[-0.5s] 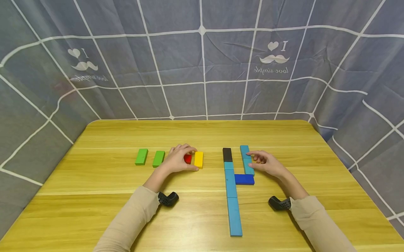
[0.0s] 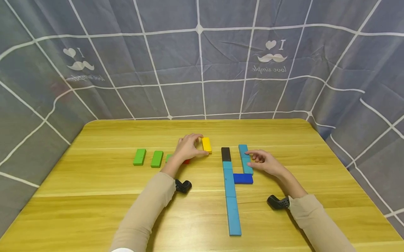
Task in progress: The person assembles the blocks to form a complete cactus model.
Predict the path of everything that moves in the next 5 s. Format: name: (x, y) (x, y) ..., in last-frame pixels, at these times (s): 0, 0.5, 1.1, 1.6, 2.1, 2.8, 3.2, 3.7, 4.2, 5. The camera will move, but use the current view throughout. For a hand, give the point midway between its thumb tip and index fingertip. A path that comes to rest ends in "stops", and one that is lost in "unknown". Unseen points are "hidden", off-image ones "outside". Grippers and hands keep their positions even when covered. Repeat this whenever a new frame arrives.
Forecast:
yellow rectangular block: (206, 145) (214, 140) (219, 138) (223, 140) stops
left hand: (204, 145) (212, 140) (217, 138) (219, 136) (220, 137) (221, 138) (220, 137) (202, 139) (187, 155) (183, 159)

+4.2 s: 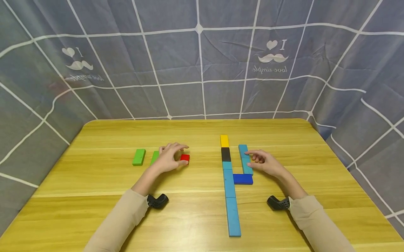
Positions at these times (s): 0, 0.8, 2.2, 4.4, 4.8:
small red square block: (185, 158) (185, 159) (212, 133) (224, 132) (224, 132)
left hand: (187, 155) (182, 160) (209, 133) (222, 134) (222, 134)

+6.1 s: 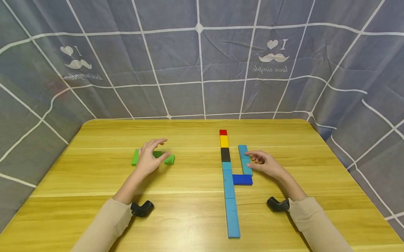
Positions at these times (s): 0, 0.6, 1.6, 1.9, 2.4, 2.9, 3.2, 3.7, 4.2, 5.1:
green rectangular block: (136, 157) (136, 157) (137, 157) (137, 155) (167, 150) (201, 158) (209, 162) (212, 162) stops
left hand: (167, 147) (137, 159) (134, 161) (133, 159) (161, 154) (196, 160) (204, 162) (207, 163) (208, 162) (188, 153)

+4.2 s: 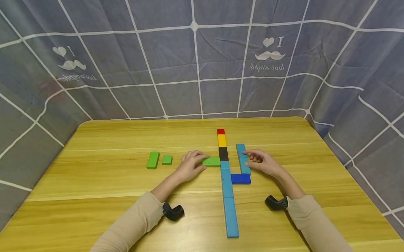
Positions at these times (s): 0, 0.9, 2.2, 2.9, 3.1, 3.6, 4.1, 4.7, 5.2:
green rectangular block: (153, 160) (153, 160) (153, 160) (175, 146) (187, 145) (202, 146) (203, 147) stops
left hand: (206, 162) (185, 153) (150, 160) (173, 147) (184, 147) (199, 146) stops

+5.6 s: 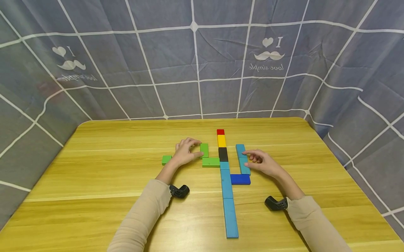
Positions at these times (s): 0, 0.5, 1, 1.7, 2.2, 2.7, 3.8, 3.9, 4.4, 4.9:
small green square block: (167, 160) (167, 160) (166, 160) (165, 161) (165, 161) (177, 148) (201, 138) (202, 138) (203, 139) hidden
left hand: (200, 148) (200, 147) (183, 150) (162, 160) (161, 161) (172, 148) (197, 137) stops

